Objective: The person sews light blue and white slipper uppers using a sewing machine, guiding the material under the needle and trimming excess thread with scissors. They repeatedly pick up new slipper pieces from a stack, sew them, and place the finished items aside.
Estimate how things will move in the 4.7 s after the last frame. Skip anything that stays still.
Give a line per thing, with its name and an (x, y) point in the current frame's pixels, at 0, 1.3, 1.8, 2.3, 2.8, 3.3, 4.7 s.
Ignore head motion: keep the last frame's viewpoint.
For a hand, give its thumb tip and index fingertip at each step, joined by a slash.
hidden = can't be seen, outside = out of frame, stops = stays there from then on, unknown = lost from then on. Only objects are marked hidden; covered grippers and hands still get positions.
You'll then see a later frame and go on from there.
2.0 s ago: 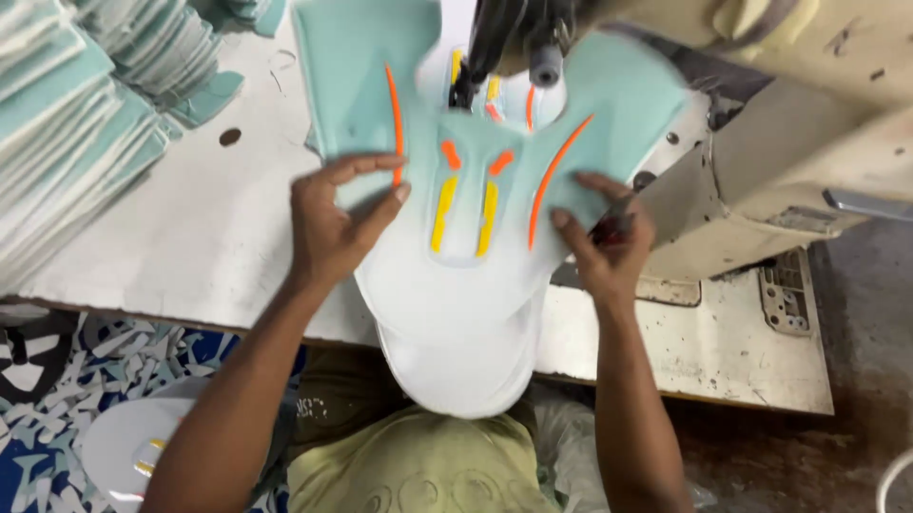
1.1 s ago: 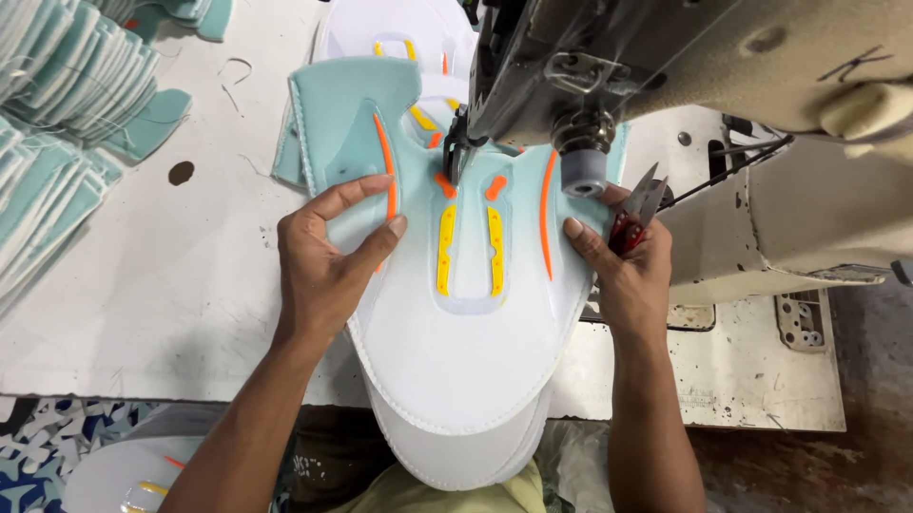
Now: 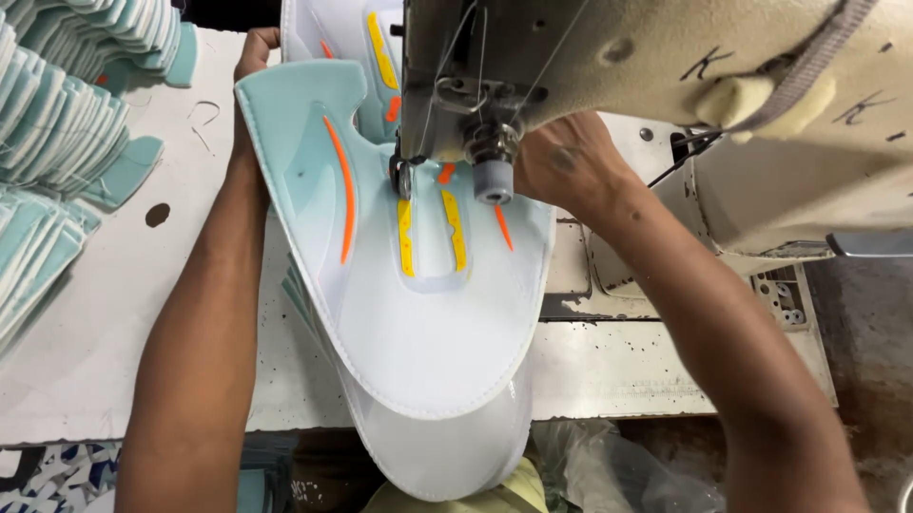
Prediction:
red-handled thread snips: hidden (590, 248) (587, 207) (594, 214) (503, 358) (626, 249) (600, 234)
light blue and white slipper upper: (374, 60) (290, 132) stops
light blue and white slipper upper: (431, 235) (446, 251) (444, 220) (448, 216) (467, 217) (468, 218) (440, 219)
left hand: (331, 72)/(303, 46) (399, 316)/(374, 253) (396, 265)/(371, 205) (398, 233)/(381, 174) (363, 227)/(288, 147) (428, 278)/(402, 224) (360, 234)/(332, 154)
right hand: (544, 148)/(543, 168) (528, 262)/(529, 231) (529, 221)/(527, 203) (537, 223)/(537, 224) (471, 342)/(474, 296) (590, 220)/(588, 211) (549, 237)/(554, 214)

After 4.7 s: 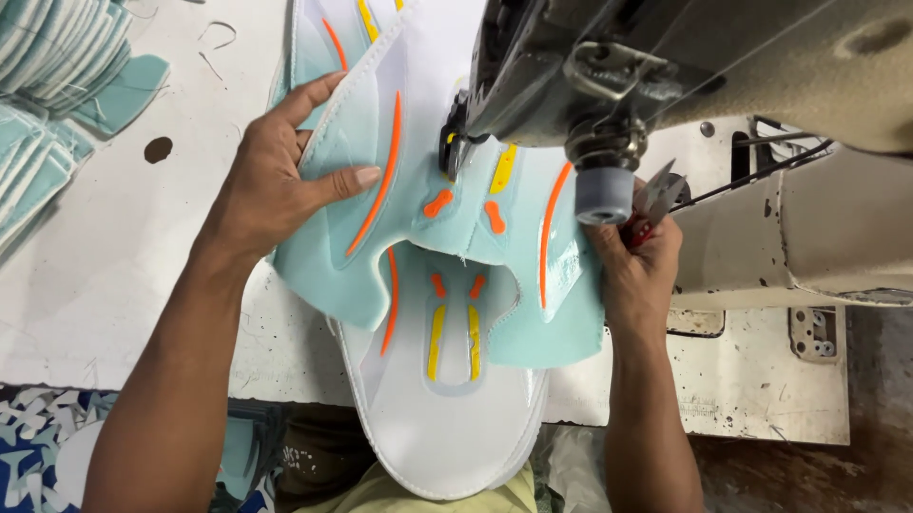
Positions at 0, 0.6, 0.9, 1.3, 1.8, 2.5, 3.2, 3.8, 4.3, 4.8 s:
red-handled thread snips: (649, 214) (570, 362) (578, 353) (591, 420) (675, 393) (630, 289) (639, 250) (619, 146) (647, 196) (674, 244)
light blue and white slipper upper: (471, 174) (425, 122) (425, 122) (425, 122) (425, 122) (425, 122) (425, 122) outside outside (437, 32)
light blue and white slipper upper: (454, 342) (454, 342) (430, 382) outside (456, 491) (444, 288) (465, 241) (466, 225) stops
left hand: (379, 180)/(354, 81) (391, 366)/(341, 303) (394, 349)/(335, 291) (348, 410)/(293, 327) (336, 424)/(335, 373) (380, 236)/(372, 181) (388, 200)/(377, 147) (312, 5)/(342, 7) outside (302, 223)/(250, 141)
right hand: (590, 210)/(598, 184) (544, 345)/(565, 320) (528, 344)/(574, 310) (531, 424)/(547, 367) (607, 360)/(631, 358) (558, 279)/(569, 241) (571, 244)/(580, 212) (625, 159)/(607, 156) (552, 102)/(557, 83) (628, 242)/(639, 203)

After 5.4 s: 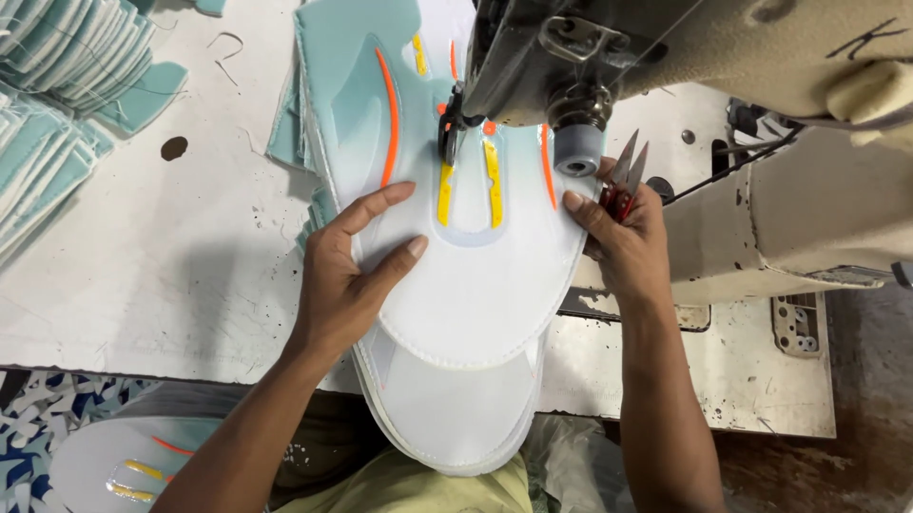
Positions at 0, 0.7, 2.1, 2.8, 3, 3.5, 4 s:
red-handled thread snips: (622, 185) (630, 174) hidden (621, 261) (611, 276) (620, 235) (641, 179)
light blue and white slipper upper: (469, 192) (477, 167) (496, 175) (471, 211) (464, 209) (469, 179) (466, 157)
left hand: (423, 243)/(410, 189) (432, 201)/(423, 148) (438, 227)/(431, 166) (378, 226)/(333, 136) (364, 213)/(352, 146) (374, 161)/(366, 95) (316, 125)/(315, 74)
right hand: (570, 193)/(573, 171) (574, 171)/(577, 157) (616, 96)/(627, 94) (568, 247)/(573, 232) (563, 262)/(567, 250) (573, 222)/(575, 211) (608, 185)/(600, 187)

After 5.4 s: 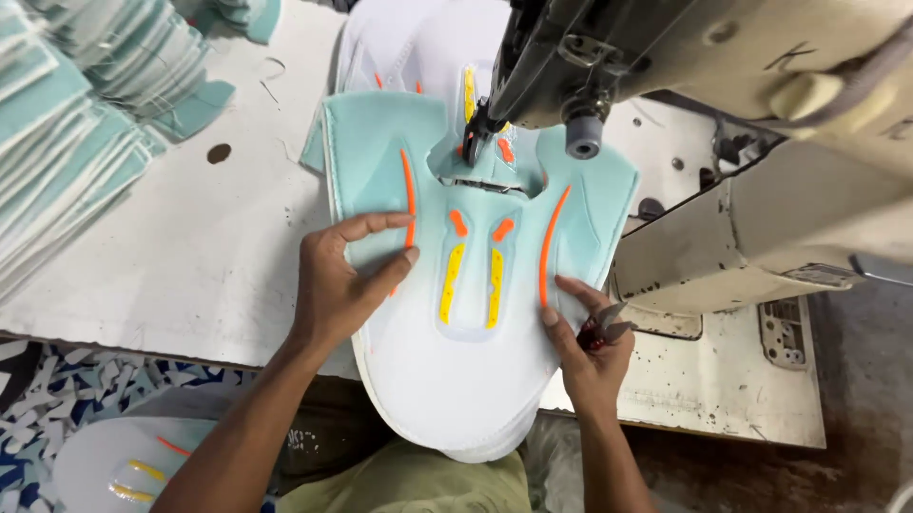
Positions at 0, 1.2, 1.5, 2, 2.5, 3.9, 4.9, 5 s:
red-handled thread snips: (602, 329) (612, 239) (633, 196) (642, 170) (651, 146) (634, 188) (517, 347) (638, 279)
light blue and white slipper upper: (471, 97) (471, 97) (471, 97) outside (474, 19) stops
light blue and white slipper upper: (474, 285) (480, 211) (479, 196) (479, 196) (479, 196) (496, 181) (512, 181) (514, 178)
left hand: (414, 252)/(411, 220) (361, 132)/(347, 107) (364, 135)/(374, 112) (383, 41)/(391, 33) (323, 81)/(283, 48) (456, 182)/(455, 132) (470, 220)/(447, 173) (466, 208)/(450, 160)
right hand: (547, 312)/(564, 286) (563, 223)/(578, 201) (658, 187)/(628, 187) (534, 131)/(537, 119) (622, 124)/(633, 128) (583, 197)/(585, 185) (502, 331)/(489, 300) (607, 255)/(597, 250)

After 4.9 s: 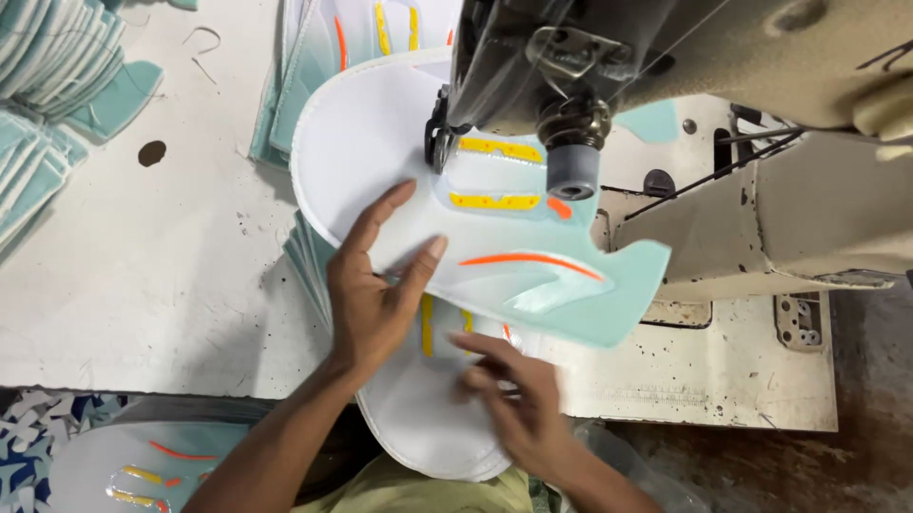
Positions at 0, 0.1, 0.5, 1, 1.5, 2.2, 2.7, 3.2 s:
red-handled thread snips: (502, 382) (640, 302) (635, 294) (628, 283) (623, 229) (637, 153) (564, 339) (601, 304)
light blue and white slipper upper: (492, 177) (495, 172) (487, 181) (458, 217) (459, 177) (452, 137) (448, 72) (448, 72)
left hand: (438, 244)/(406, 187) (433, 229)/(409, 169) (412, 205)/(413, 142) (361, 228)/(331, 139) (358, 187)/(337, 110) (341, 127)/(318, 68) (408, 350)/(330, 289) (398, 348)/(312, 295)
right hand: (485, 363)/(468, 328) (604, 272)/(592, 266) (605, 92)/(610, 76) (567, 271)/(584, 226) (570, 222)/(582, 185) (601, 152)/(595, 127) (533, 336)/(559, 297) (578, 304)/(607, 286)

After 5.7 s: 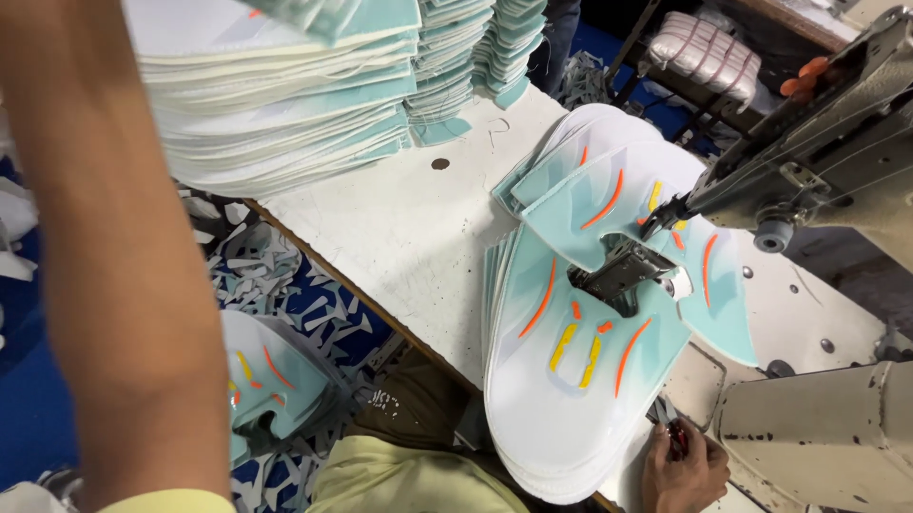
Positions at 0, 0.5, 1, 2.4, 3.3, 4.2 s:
red-handled thread snips: (672, 427) (671, 435) (669, 435) (679, 440) (753, 402) (778, 365)
light blue and white slipper upper: (576, 355) (576, 355) (576, 355) (592, 379) (631, 344) (651, 307)
bundle of slipper uppers: hidden (292, 15) (316, 21) hidden hidden hidden
right hand: (663, 431)/(682, 426) (659, 436)/(677, 434) (662, 439)/(680, 434) (647, 427)/(658, 416) (697, 375)/(722, 354) (717, 336)/(740, 327)

